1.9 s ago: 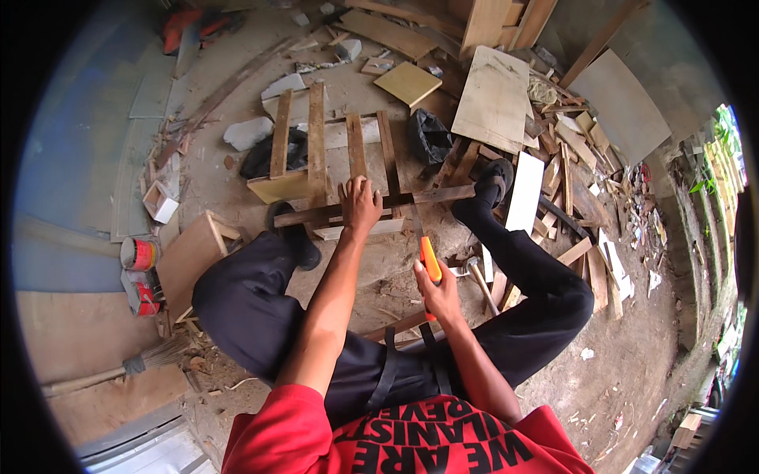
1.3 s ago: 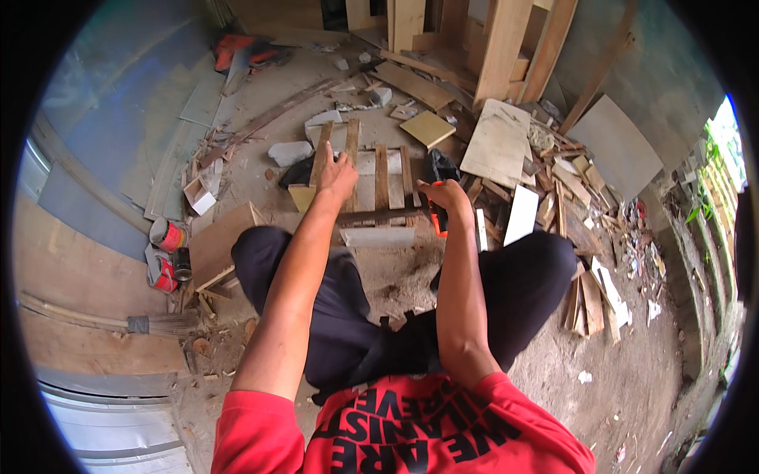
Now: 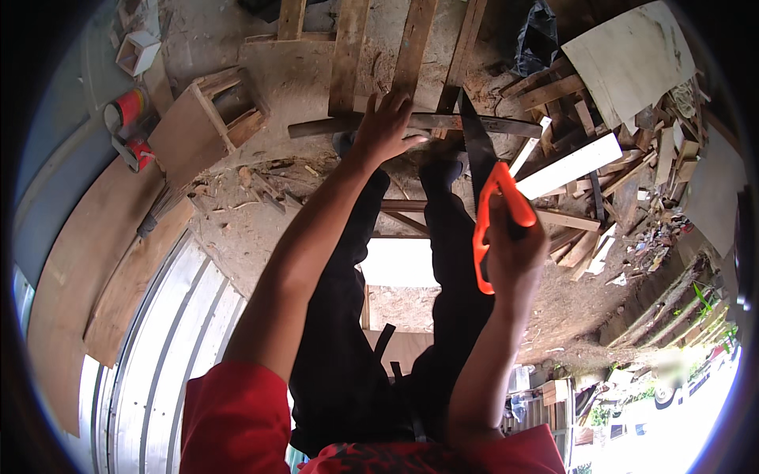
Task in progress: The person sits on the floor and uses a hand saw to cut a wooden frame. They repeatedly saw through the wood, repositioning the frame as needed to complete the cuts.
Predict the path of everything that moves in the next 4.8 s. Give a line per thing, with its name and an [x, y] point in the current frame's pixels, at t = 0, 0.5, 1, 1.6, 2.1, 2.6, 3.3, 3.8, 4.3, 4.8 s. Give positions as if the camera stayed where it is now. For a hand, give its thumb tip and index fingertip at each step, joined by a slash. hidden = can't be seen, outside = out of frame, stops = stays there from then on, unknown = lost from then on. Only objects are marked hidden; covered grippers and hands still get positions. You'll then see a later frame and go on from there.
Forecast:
hand saw with orange handle: [490, 178] [489, 195] [487, 222] [444, 239] [463, 228] [468, 214] [471, 217] [484, 211] [493, 218] [487, 169]
long dark wooden strip: [415, 121] [418, 122] [423, 121] [425, 119] [432, 87] [431, 85] [437, 96] [432, 102] [429, 99] [423, 97]
left hand: [422, 126]/[412, 101] [421, 126]/[419, 105] [394, 139]/[398, 114] [415, 130]/[416, 104] [416, 98]/[428, 81] [450, 88]/[428, 83] [426, 65]/[394, 39] [433, 74]/[392, 44] [425, 78]/[393, 44] [426, 80]/[395, 44]
right hand: [493, 199]/[498, 197] [499, 225]/[487, 243] [475, 255]/[463, 263] [426, 281]/[428, 299] [443, 272]/[445, 290] [450, 265]/[451, 286] [451, 269]/[458, 292] [476, 268]/[478, 289] [486, 265]/[488, 282] [491, 221]/[486, 242]

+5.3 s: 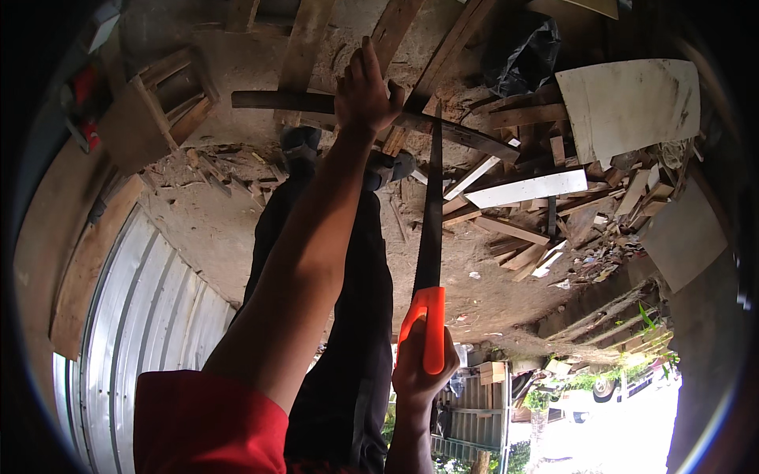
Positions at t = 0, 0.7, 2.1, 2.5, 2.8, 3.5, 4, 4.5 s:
hand saw with orange handle: [429, 267] [416, 196] [318, 365] [335, 376] [340, 350] [365, 256] [367, 236] [373, 272]
long dark wooden strip: [379, 113] [391, 108] [322, 271] [275, 311] [319, 350] [346, 254] [347, 233] [351, 272]
wooden chair with white seat: [379, 270] [379, 270] [379, 270] [379, 270] [379, 270] [349, 280] [339, 272] [353, 323]
left hand: [392, 86]/[362, 40] [403, 82]/[374, 39] [292, 281]/[290, 263] [317, 317]/[283, 297] [328, 359]/[317, 335] [344, 271]/[362, 238] [346, 252]/[367, 214] [355, 284]/[374, 259]
right hand: [420, 312]/[414, 318] [389, 225]/[387, 241] [300, 379]/[296, 375] [287, 390]/[287, 388] [279, 369]/[292, 370] [344, 280]/[337, 283] [330, 253]/[333, 256] [333, 341]/[331, 358]

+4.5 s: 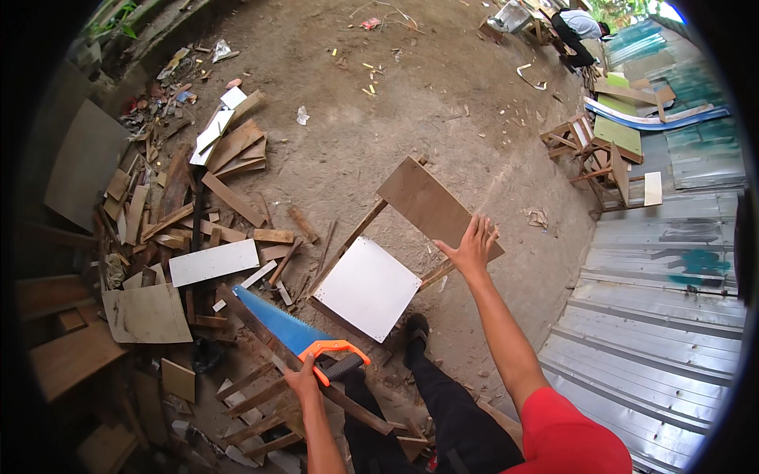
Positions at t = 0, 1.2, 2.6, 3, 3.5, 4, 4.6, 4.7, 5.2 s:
hand saw with orange handle: [302, 339] [343, 346] [301, 368] [320, 377] [337, 390] [338, 391] [386, 415] [391, 415] [280, 444]
long dark wooden strip: [301, 370] [344, 375] [301, 404] [322, 410] [332, 421] [335, 424] [384, 427] [378, 432] outside
wooden chair with white seat: [385, 263] [403, 264] [387, 307] [374, 311] [384, 284] [386, 288] [373, 301] stops
left hand: [309, 354]/[293, 352] [355, 358]/[336, 360] [314, 386]/[298, 385] [333, 393]/[308, 391] [351, 409]/[329, 411] [358, 408]/[337, 410] [388, 420]/[383, 418] [370, 424]/[377, 419] [286, 472]/[289, 468]
right hand: [439, 245]/[476, 213] [405, 280]/[410, 261] [424, 328]/[421, 313] [426, 329]/[421, 315] [443, 267]/[444, 252] [451, 275]/[458, 254] [426, 443]/[417, 427] [415, 437]/[416, 422] [301, 454]/[315, 459]

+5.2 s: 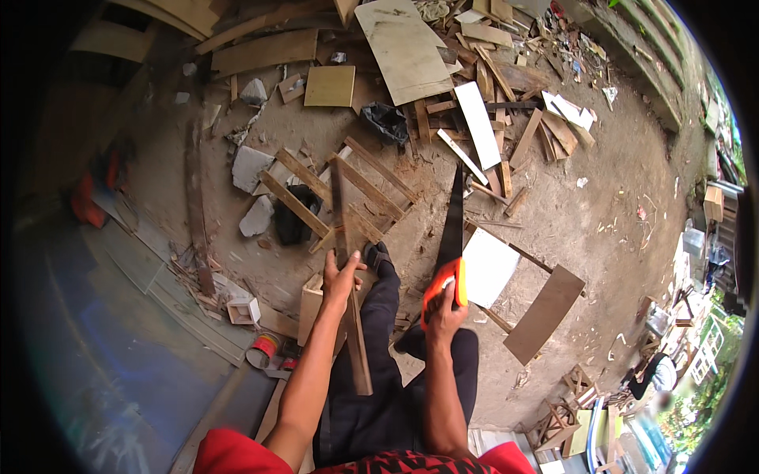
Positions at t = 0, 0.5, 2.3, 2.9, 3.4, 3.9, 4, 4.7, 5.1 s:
hand saw with orange handle: [449, 258] [477, 132] [416, 172] [409, 179] [413, 182] [430, 186] [428, 183] [441, 199] [447, 200]
long dark wooden strip: [347, 278] [324, 256] [371, 186] [370, 185] [371, 180] [370, 180] [377, 180] [398, 185] [397, 182]
left hand: [359, 254]/[349, 252] [328, 242]/[327, 242] [383, 187]/[365, 184] [378, 186]/[371, 187] [384, 183]/[369, 181] [385, 172]/[371, 173] [390, 172]/[377, 174] [408, 180]/[388, 179] [405, 175]/[387, 178]
right hand: [454, 283]/[445, 295] [512, 227]/[473, 255] [422, 185]/[426, 191] [412, 192]/[417, 195] [420, 194]/[426, 200] [439, 200]/[442, 204] [441, 199]/[443, 203] [453, 212]/[458, 217] [458, 214]/[464, 218]

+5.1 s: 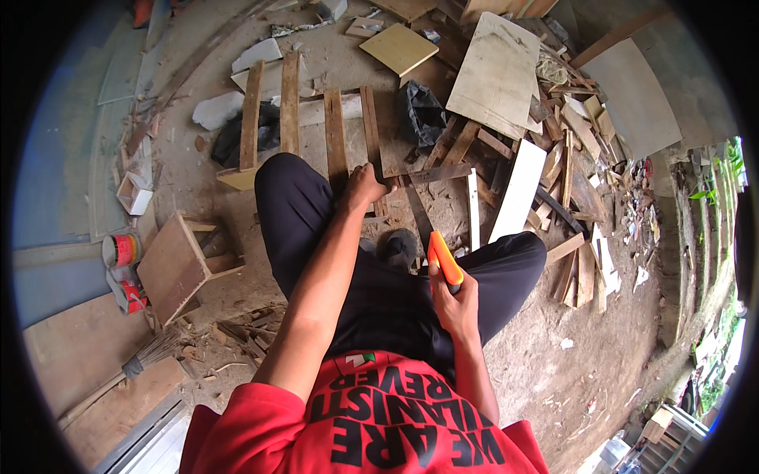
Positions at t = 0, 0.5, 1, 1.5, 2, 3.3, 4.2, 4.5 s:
hand saw with orange handle: [428, 235] [426, 235] [423, 236] [428, 251] [428, 256] [431, 263] [433, 262] [403, 177]
long dark wooden strip: [377, 184] [379, 188] [377, 199] [370, 191] [376, 201] stops
left hand: [394, 183]/[370, 172] [384, 157]/[365, 150] [386, 167]/[369, 168] [383, 157]/[367, 161] [381, 166]/[366, 175] stops
right hand: [431, 265]/[433, 280] [429, 271]/[430, 283] [427, 280]/[435, 294] [435, 303]/[446, 309] [429, 300]/[445, 302] [436, 298]/[441, 309] [441, 304]/[446, 317] [402, 204]/[408, 216]

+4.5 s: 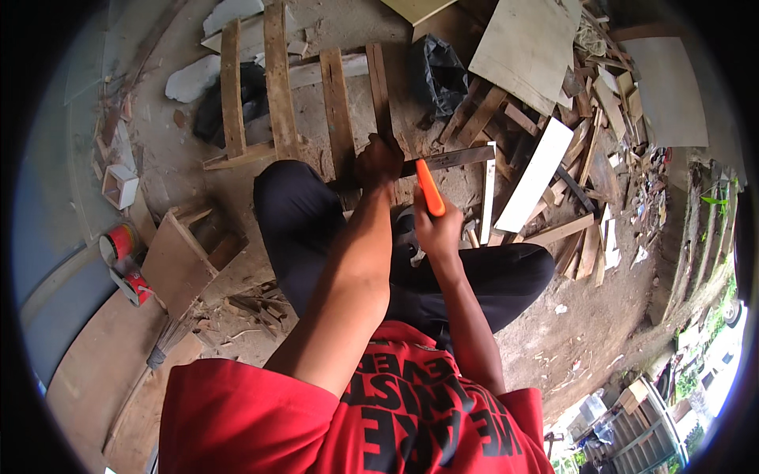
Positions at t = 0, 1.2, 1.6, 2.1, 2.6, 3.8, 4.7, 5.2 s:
hand saw with orange handle: [421, 169] [449, 283] [424, 167] [431, 204] [422, 201] [472, 198] [453, 208] [444, 269]
left hand: [390, 135]/[378, 146] [389, 134]/[376, 145] [390, 131]/[378, 142] [390, 134]/[377, 145] [389, 129]/[375, 140] [420, 170]/[420, 155] [399, 138]/[379, 125] [400, 137]/[374, 139]
right hand: [419, 203]/[424, 213] [449, 325]/[454, 335] [421, 205]/[425, 214] [433, 243]/[435, 249] [415, 224]/[417, 230] [447, 228]/[443, 235] [438, 239]/[436, 247] [437, 307]/[439, 320]

